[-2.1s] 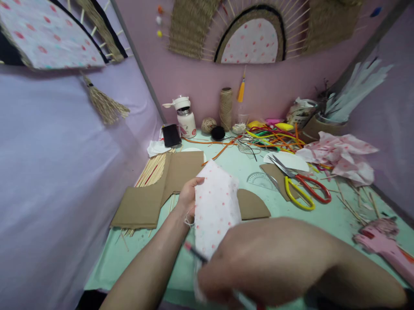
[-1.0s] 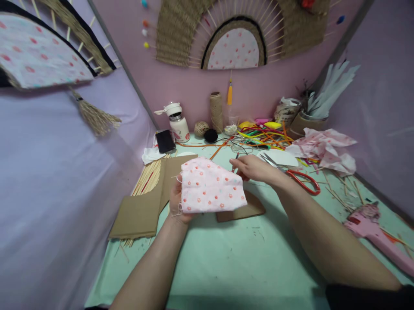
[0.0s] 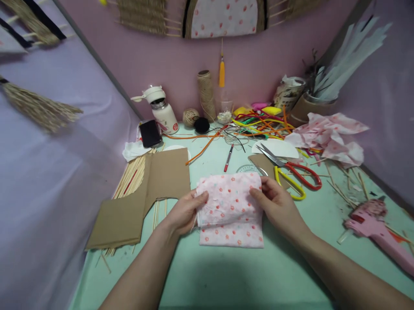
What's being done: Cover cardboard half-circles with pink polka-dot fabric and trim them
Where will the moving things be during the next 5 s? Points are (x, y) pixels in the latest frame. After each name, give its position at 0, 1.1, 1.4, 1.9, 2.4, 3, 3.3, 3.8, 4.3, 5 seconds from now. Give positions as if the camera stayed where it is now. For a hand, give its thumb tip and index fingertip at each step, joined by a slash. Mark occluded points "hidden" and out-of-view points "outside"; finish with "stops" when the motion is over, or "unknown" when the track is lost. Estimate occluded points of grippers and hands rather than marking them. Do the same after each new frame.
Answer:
pink polka-dot fabric piece: (230, 209) (227, 224) (235, 233) (237, 230) (221, 223) (231, 220) (241, 262) (247, 245) (243, 252) (237, 253)
left hand: (210, 194)/(217, 191) (220, 198)/(225, 208) (231, 209)/(239, 222) (241, 220)/(241, 232) (209, 217)/(220, 212) (209, 209)/(215, 212) (201, 242)/(208, 238) (218, 215)/(229, 206) (236, 223)/(230, 237) (210, 231)/(211, 244)
right hand: (249, 188)/(248, 184) (247, 227)/(242, 234) (241, 211)/(241, 214) (239, 213)/(240, 213) (254, 205)/(253, 201) (266, 203)/(273, 199) (303, 236)/(313, 229) (251, 207)/(253, 186) (237, 214)/(238, 194) (266, 219)/(258, 203)

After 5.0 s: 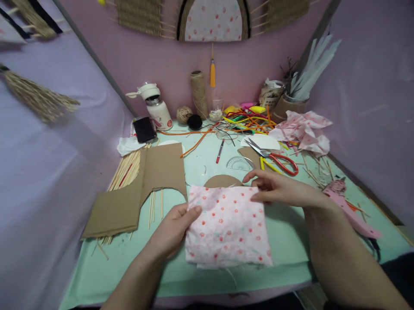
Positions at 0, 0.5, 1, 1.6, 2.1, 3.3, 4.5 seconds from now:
pink polka-dot fabric piece: (227, 226) (218, 226) (219, 238) (210, 229) (205, 234) (210, 237) (212, 225)
cardboard half-circle: (223, 182) (223, 182) (220, 194) (224, 174) (210, 204) (212, 218) (232, 170)
left hand: (204, 208)/(204, 221) (199, 210)/(201, 221) (200, 225)/(200, 236) (192, 211)/(193, 218) (193, 212)/(196, 207) (192, 217)/(194, 206) (193, 212)/(195, 206)
right hand: (251, 196)/(245, 185) (228, 187)/(224, 172) (230, 195)/(224, 170) (227, 185)/(229, 159) (218, 218)/(220, 180) (242, 183)/(240, 175) (239, 174)/(237, 167)

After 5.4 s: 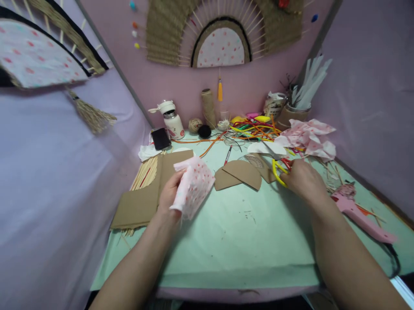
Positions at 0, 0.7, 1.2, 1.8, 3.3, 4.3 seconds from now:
pink polka-dot fabric piece: hidden (223, 166) (222, 204) (222, 208) (220, 218) (224, 226)
red and yellow scissors: (279, 164) (256, 172) (257, 179) (261, 172) (265, 178) (265, 178)
right hand: (284, 173)/(287, 169) (245, 176)/(245, 181) (245, 195)/(255, 194) (263, 175)/(270, 171) (211, 247)/(208, 246) (240, 217)/(246, 188)

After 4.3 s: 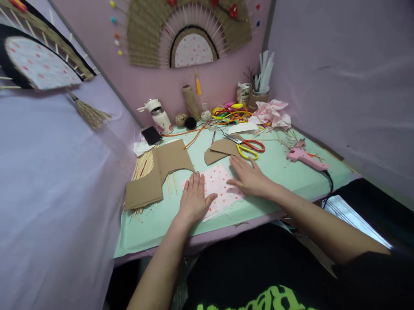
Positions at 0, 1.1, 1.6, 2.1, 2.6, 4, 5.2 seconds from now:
red and yellow scissors: (243, 145) hidden (285, 224) (280, 228) (268, 223) stops

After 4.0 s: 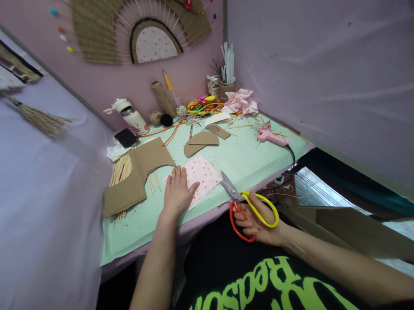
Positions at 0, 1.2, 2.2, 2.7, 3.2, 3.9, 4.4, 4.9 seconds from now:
red and yellow scissors: (241, 200) (241, 197) (242, 199) (243, 201) (239, 198) (229, 185) stops
right hand: (245, 188)/(238, 211) (246, 188)/(240, 208) (246, 188)/(238, 210) (241, 190)/(241, 210) (241, 185)/(236, 211) (235, 170)/(226, 196) (234, 172)/(229, 197) (233, 172)/(231, 196)

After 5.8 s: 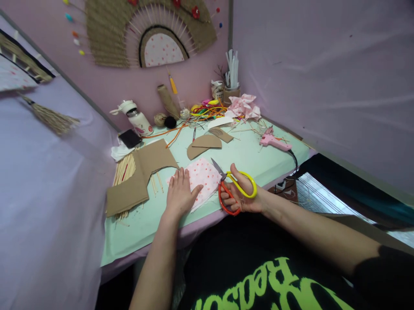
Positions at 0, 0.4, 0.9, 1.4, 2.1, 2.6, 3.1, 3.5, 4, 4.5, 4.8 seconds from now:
red and yellow scissors: (227, 179) (224, 175) (224, 178) (224, 178) (221, 173) (214, 167) (216, 167) (235, 140) (234, 146) (230, 148) (231, 147)
left hand: (200, 184)/(187, 170) (200, 184)/(187, 170) (200, 184)/(187, 170) (200, 184)/(186, 170) (200, 184)/(186, 170) (199, 184)/(186, 170) (200, 184)/(187, 170) (200, 184)/(187, 170) (184, 172)/(182, 165) (197, 175)/(192, 169) (195, 172)/(195, 170)
right hand: (232, 164)/(225, 190) (227, 160)/(221, 184) (225, 163)/(223, 185) (227, 163)/(224, 186) (225, 158)/(221, 182) (220, 152)/(214, 175) (216, 153)/(216, 173) (225, 139)/(237, 149) (229, 149)/(238, 150) (226, 151)/(234, 153) (227, 151)/(235, 152)

